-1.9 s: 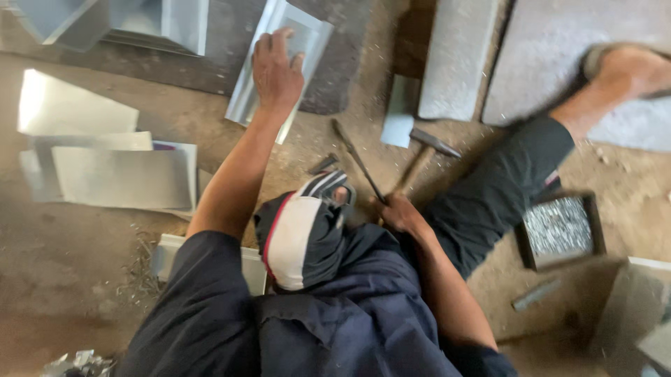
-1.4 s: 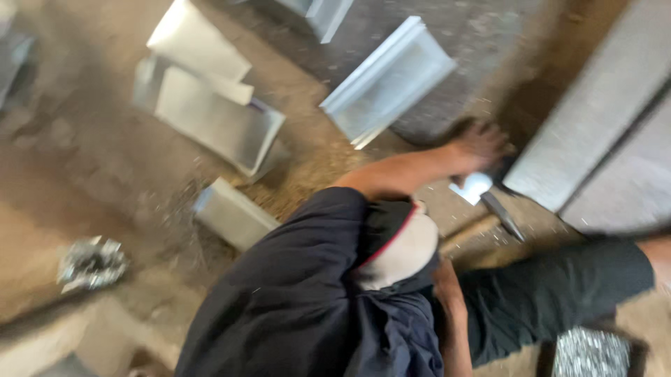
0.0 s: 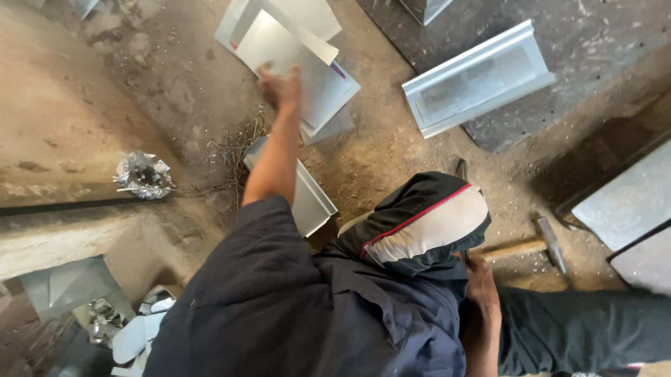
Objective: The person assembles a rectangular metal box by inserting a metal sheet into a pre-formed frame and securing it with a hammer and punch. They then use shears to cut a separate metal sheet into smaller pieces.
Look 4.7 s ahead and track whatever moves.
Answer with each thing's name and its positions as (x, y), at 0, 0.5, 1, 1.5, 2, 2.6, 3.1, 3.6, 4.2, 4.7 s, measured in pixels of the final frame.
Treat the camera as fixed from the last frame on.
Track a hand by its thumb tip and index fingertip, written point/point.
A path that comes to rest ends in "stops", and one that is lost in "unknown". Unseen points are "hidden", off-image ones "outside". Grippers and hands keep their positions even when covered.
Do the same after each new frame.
long metal shears: (462, 183) (487, 212) (512, 188) (528, 199) (532, 196) (540, 190) (553, 194) (571, 206) (517, 202) (518, 203)
rectangular metal sheet: (294, 68) (292, 45) (545, 20) (605, 90) (600, 103) (597, 127) (593, 153) (549, 104) (597, 104) (594, 122)
left hand: (303, 62)/(269, 56) (276, 27)/(274, 26) (503, 57)/(513, 51) (556, 117)/(559, 108) (557, 131)/(561, 125) (549, 153)/(552, 145) (544, 176)/(546, 172) (532, 152)/(540, 138) (563, 122)/(578, 107) (560, 140)/(580, 119)
right hand: (461, 258)/(456, 254) (477, 266)/(475, 269) (480, 240)/(478, 227) (487, 243)/(485, 229) (486, 239)/(477, 244) (493, 230)/(481, 245) (506, 227)/(490, 237) (512, 238)/(495, 255) (483, 242)/(479, 233) (483, 240)/(471, 245)

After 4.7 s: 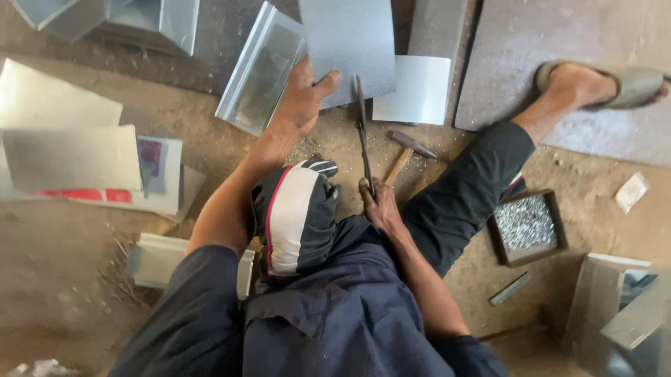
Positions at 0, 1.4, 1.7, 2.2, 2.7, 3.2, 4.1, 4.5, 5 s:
long metal shears: (363, 136) (357, 119) (357, 114) (336, 165) (327, 168) (340, 184) (329, 169) (335, 157) (343, 140)
rectangular metal sheet: (349, 48) (350, 118) (348, 124) (269, 51) (286, 55) (283, 59) (283, 59) hidden hidden
square metal sheet piece: (413, 90) (413, 90) (413, 90) (413, 90) (413, 90) (413, 90) (413, 90) (386, 90) (223, 63)
narrow metal strip: hidden hidden hidden (356, 138) (356, 138) (367, 155) (258, 97) hidden hidden
left hand: (339, 76)/(339, 53) (344, 132)/(346, 122) (344, 135)/(346, 123) (268, 50)/(262, 27) (299, 78)/(298, 49) (345, 154)/(367, 136) (315, 93)/(293, 53) (395, 101)/(404, 55) (270, 52)/(259, 27)
right hand: (363, 181)/(362, 190) (360, 173)/(363, 183) (359, 171)/(360, 178) (348, 197)/(361, 204) (342, 199)/(357, 208) (345, 203)/(358, 210) (343, 205)/(358, 206) (345, 207)/(360, 209) (352, 181)/(355, 184)

